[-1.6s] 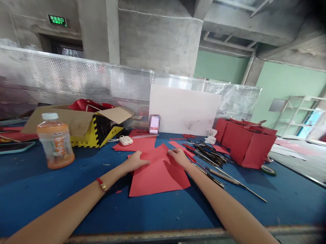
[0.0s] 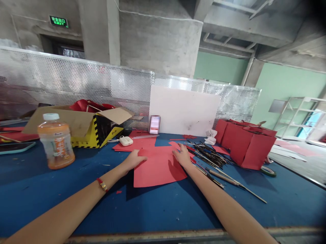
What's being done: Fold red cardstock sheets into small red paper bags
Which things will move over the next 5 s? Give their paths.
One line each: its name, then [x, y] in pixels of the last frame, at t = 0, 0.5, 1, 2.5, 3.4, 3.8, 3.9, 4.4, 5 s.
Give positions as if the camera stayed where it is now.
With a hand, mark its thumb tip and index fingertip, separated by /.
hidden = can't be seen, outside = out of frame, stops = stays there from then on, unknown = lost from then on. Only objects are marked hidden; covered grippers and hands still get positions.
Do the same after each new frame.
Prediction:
red cardstock sheet: [158, 168] [158, 171] [158, 171] [160, 177] stops
right hand: [173, 151]/[175, 143] [172, 157]/[170, 149] [175, 158]/[169, 149] [168, 160]/[165, 156] [167, 159]/[166, 155] [166, 160]/[167, 156] stops

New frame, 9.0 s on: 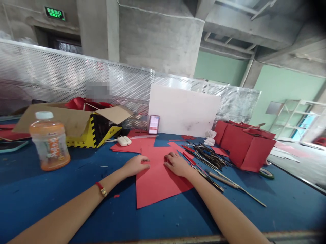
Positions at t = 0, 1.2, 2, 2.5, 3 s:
left hand: [150, 165]/[150, 161] [151, 166]/[150, 161] [148, 164]/[151, 158] [163, 178]/[162, 165] [164, 177]/[162, 165]

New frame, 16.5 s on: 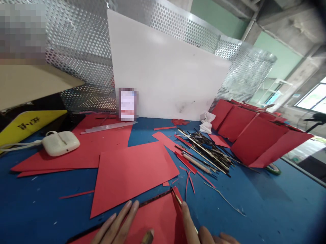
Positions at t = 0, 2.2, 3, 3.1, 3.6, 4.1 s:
red cardstock sheet: [150, 224] [162, 213] [161, 178] [156, 187] [152, 193] [151, 187]
thin black strip: hidden [137, 207] [30, 183] stops

